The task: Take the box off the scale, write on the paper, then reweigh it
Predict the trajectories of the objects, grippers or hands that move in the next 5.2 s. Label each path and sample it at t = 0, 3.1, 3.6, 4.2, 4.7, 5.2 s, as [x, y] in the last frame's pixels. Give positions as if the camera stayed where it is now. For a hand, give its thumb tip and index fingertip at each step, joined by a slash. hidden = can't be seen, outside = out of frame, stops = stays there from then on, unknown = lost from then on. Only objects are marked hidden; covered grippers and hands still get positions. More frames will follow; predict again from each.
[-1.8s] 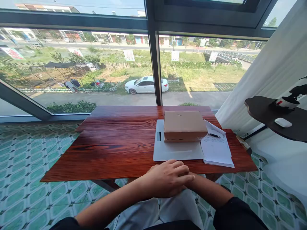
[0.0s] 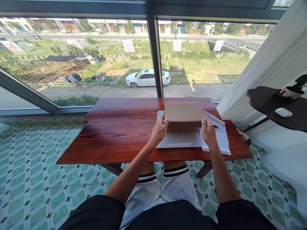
brown cardboard box: [184, 116] [123, 127] [123, 128] [151, 122] stops
right hand: [203, 120]/[200, 121] [141, 132]/[143, 125] [138, 134]/[143, 127] [160, 127]/[160, 119] [204, 117]/[205, 113] [215, 124]/[217, 120]

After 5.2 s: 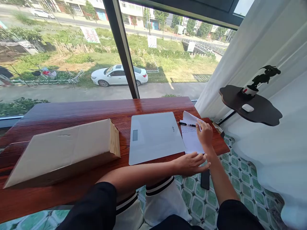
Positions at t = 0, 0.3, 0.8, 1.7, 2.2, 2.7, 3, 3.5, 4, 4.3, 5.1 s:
black pen: [189, 125] [189, 125] [185, 126] [195, 131] [193, 128] [193, 129] [194, 129] [194, 128] [195, 129] [197, 129] [199, 129]
left hand: [199, 167]/[209, 164] [199, 166]/[208, 160] [199, 166]/[208, 160] [199, 164]/[205, 160] stops
right hand: [196, 124]/[197, 120] [195, 128]/[196, 124] [195, 129]/[196, 127] [203, 124]/[205, 125] [191, 128]/[196, 133] stops

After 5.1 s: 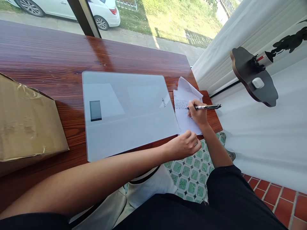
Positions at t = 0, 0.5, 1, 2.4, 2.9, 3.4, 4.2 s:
black pen: [205, 107] [206, 107] [209, 107] [194, 100] stops
left hand: [193, 145]/[197, 140] [194, 145]/[196, 140] [193, 145]/[196, 140] [192, 146]/[196, 141] [192, 148]/[197, 144] [191, 154]/[193, 152] [69, 183]/[86, 173]
right hand: [189, 102]/[190, 110] [190, 101]/[191, 110] [195, 100]/[195, 108] [207, 100]/[201, 99] [204, 99]/[200, 100] [202, 98]/[200, 102] [196, 101]/[197, 104]

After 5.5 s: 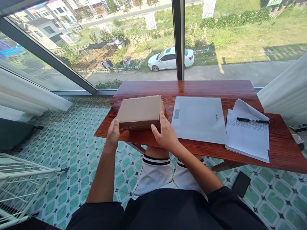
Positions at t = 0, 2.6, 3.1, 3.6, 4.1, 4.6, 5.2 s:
brown cardboard box: [141, 112] [204, 107] [206, 108] stops
white paper sheets with handwriting: [248, 134] [248, 134] [248, 134] [250, 133] [255, 130] stops
right hand: [152, 126]/[160, 113] [239, 120]/[231, 111] [238, 122]/[233, 111] [236, 135]/[235, 127] [239, 133]/[238, 127] [231, 132]/[225, 130] [230, 141]/[224, 146]

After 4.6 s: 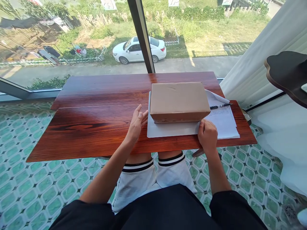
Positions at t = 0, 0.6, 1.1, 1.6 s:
left hand: [141, 111]/[140, 105] [132, 123]/[136, 112] [189, 169]/[199, 165] [162, 123]/[157, 106]
right hand: [202, 122]/[198, 121] [201, 133]/[197, 138] [147, 145]/[151, 146] [121, 166]/[130, 162]

